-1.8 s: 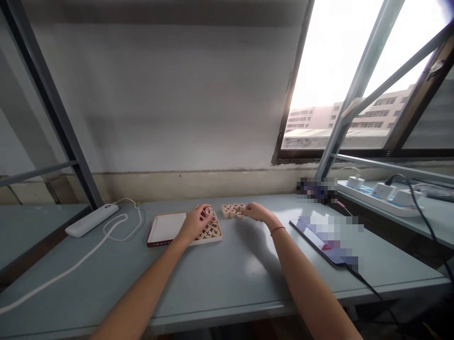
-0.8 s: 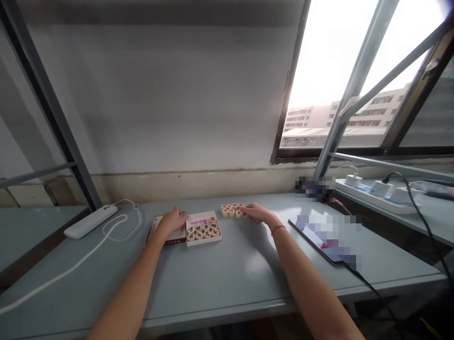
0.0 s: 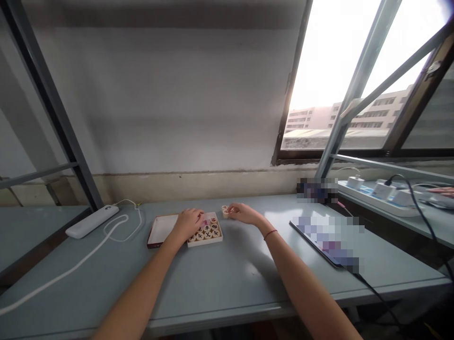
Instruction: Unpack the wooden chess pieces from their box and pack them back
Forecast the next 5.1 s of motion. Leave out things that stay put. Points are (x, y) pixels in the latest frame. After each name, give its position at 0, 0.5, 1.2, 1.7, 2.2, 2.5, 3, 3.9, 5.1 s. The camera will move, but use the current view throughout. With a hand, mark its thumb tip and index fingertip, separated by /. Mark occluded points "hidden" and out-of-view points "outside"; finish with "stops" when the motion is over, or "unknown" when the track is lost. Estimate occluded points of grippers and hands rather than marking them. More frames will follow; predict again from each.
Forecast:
round wooden chess piece: hidden (217, 218) (217, 216) (247, 215) (245, 214) (245, 214) (243, 214) hidden hidden
round wooden chess piece: hidden hidden (211, 214) (205, 210) (214, 213) (215, 212) (250, 215) (244, 214) hidden
left hand: (202, 215)/(205, 215) (214, 219)/(217, 220) (214, 215)/(213, 215) (206, 215)/(209, 208) (216, 217)/(215, 210) (217, 217)/(216, 209) (185, 214)/(181, 214) (188, 215)/(188, 216) (201, 216)/(201, 215)
right hand: (232, 216)/(228, 215) (220, 223)/(210, 219) (216, 217)/(214, 221) (246, 212)/(254, 216) (229, 210)/(235, 217) (217, 211)/(223, 218) (249, 213)/(254, 217) (244, 216)/(248, 219) (214, 217)/(212, 216)

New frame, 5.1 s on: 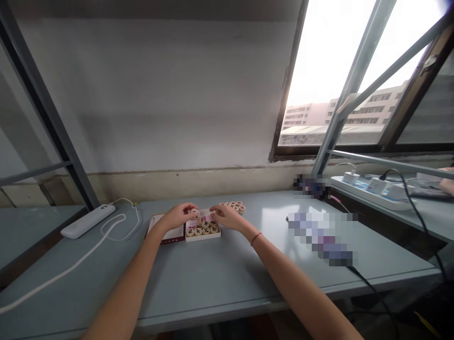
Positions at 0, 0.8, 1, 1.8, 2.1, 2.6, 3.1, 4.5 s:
round wooden chess piece: (212, 214) (228, 214) (226, 216) (226, 217) (226, 217) (226, 217) (225, 217) (224, 214)
round wooden chess piece: (195, 213) (197, 202) (199, 203) (212, 211) (228, 208) (230, 215) hidden (230, 215)
left hand: (199, 214)/(199, 212) (200, 205)/(199, 199) (200, 208)/(200, 199) (215, 217)/(216, 209) (200, 212)/(199, 209) (194, 218)/(193, 221) (195, 214)/(193, 218) (198, 219)/(197, 223)
right hand: (212, 214)/(209, 214) (230, 212)/(236, 217) (227, 216)/(234, 220) (214, 212)/(220, 218) (224, 208)/(234, 215) (225, 213)/(236, 220) (228, 221)/(236, 220) (230, 212)/(242, 213)

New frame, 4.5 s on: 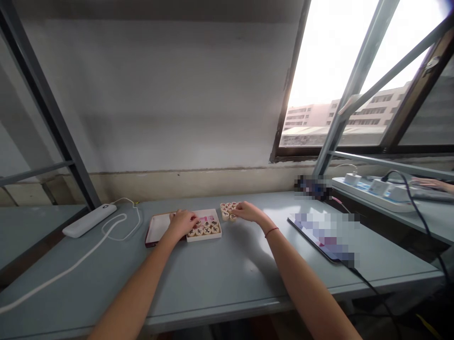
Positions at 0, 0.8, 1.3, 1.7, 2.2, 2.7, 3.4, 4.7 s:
round wooden chess piece: (196, 223) (213, 209) (233, 215) (231, 217) (232, 217) (234, 216) hidden hidden
round wooden chess piece: hidden hidden hidden hidden hidden hidden (206, 226) (216, 214)
left hand: (199, 219)/(198, 223) (211, 209)/(212, 207) (198, 207)/(200, 208) (198, 208)/(200, 209) (199, 209)/(200, 211) (201, 214)/(202, 216) (209, 222)/(204, 230) (218, 218)/(218, 211)
right hand: (231, 213)/(243, 214) (217, 210)/(217, 215) (236, 214)/(241, 218) (233, 217)/(240, 219) (232, 219)/(236, 216) (236, 221)/(237, 220) (214, 232)/(216, 225) (225, 215)/(232, 221)

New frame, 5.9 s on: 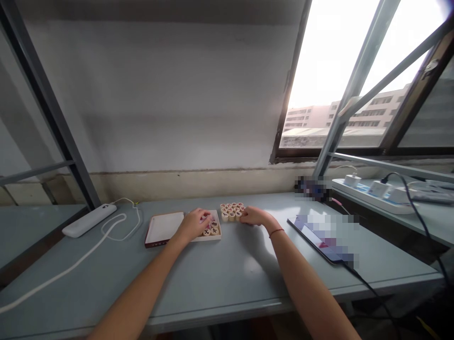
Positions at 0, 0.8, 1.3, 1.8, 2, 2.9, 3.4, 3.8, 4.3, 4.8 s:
round wooden chess piece: hidden (217, 227) (222, 210) (247, 215) (246, 216) (244, 217) hidden hidden hidden hidden
round wooden chess piece: hidden (211, 226) (214, 211) (210, 212) (217, 214) (248, 217) hidden hidden hidden hidden
left hand: (211, 216)/(211, 218) (217, 222)/(214, 227) (214, 213)/(213, 212) (211, 216)/(212, 209) (218, 219)/(218, 211) (193, 214)/(192, 214) (193, 223)/(197, 225) (194, 230)/(189, 235) (195, 241)/(197, 233) (199, 234)/(202, 225)
right hand: (242, 222)/(247, 222) (218, 240)/(218, 229) (227, 210)/(229, 215) (244, 214)/(253, 218) (225, 212)/(233, 219) (245, 218)/(254, 221) (236, 215)/(236, 219) (217, 226)/(222, 232) (218, 226)/(221, 232) (218, 220)/(216, 224)

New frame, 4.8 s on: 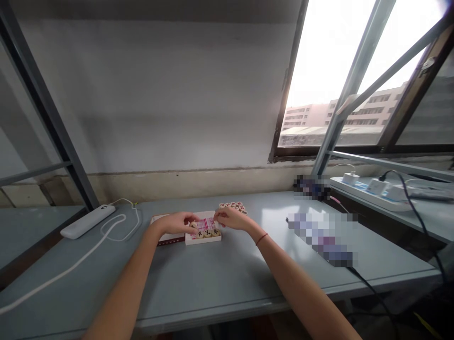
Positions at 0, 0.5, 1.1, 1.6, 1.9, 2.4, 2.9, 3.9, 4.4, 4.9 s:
round wooden chess piece: (216, 218) (214, 210) (227, 225) (227, 225) (227, 225) (226, 222) hidden hidden (226, 220) (226, 220)
round wooden chess piece: (194, 225) (204, 207) (204, 205) (229, 219) (231, 221) hidden hidden hidden hidden hidden
round wooden chess piece: hidden hidden hidden hidden hidden hidden hidden (215, 214) (236, 219) (233, 223)
left hand: (197, 234)/(201, 225) (209, 208)/(207, 207) (209, 210)/(207, 202) (215, 216)/(213, 208) (214, 216)/(213, 211) (210, 213)/(212, 215) (201, 225)/(198, 233) (212, 217)/(210, 216) (205, 212)/(205, 207) (214, 219)/(213, 212)
right hand: (217, 220)/(216, 224) (218, 214)/(219, 219) (227, 220)/(236, 225) (225, 219)/(236, 225) (227, 220)/(236, 228) (230, 230)/(237, 227) (224, 232)/(227, 228) (213, 222)/(214, 222) (239, 223)/(245, 223) (231, 219)/(241, 224)

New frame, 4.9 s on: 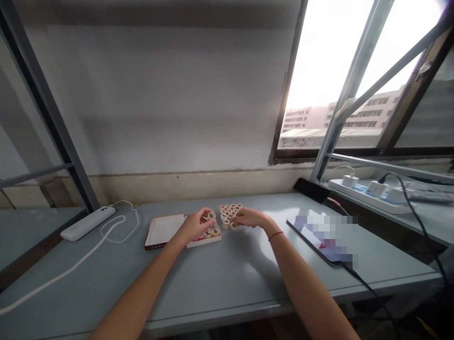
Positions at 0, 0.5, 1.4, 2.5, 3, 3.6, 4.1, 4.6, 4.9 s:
round wooden chess piece: hidden hidden hidden (216, 231) (215, 230) (233, 209) (240, 223) stops
round wooden chess piece: hidden hidden hidden hidden hidden (209, 213) (211, 215) (223, 217) (246, 221)
left hand: (215, 221)/(213, 214) (217, 223)/(217, 215) (213, 224)/(215, 224) (209, 226)/(204, 237) (210, 230)/(209, 233) (212, 212)/(211, 213) (214, 219)/(213, 213) (223, 227)/(221, 218) (218, 223)/(219, 219)
right hand: (231, 221)/(242, 226) (233, 217)/(242, 221) (232, 222)/(243, 229) (218, 242)/(216, 228) (216, 241)/(215, 231) (234, 214)/(241, 219) (238, 223)/(248, 227) (231, 219)/(236, 224) (247, 223)/(252, 224)

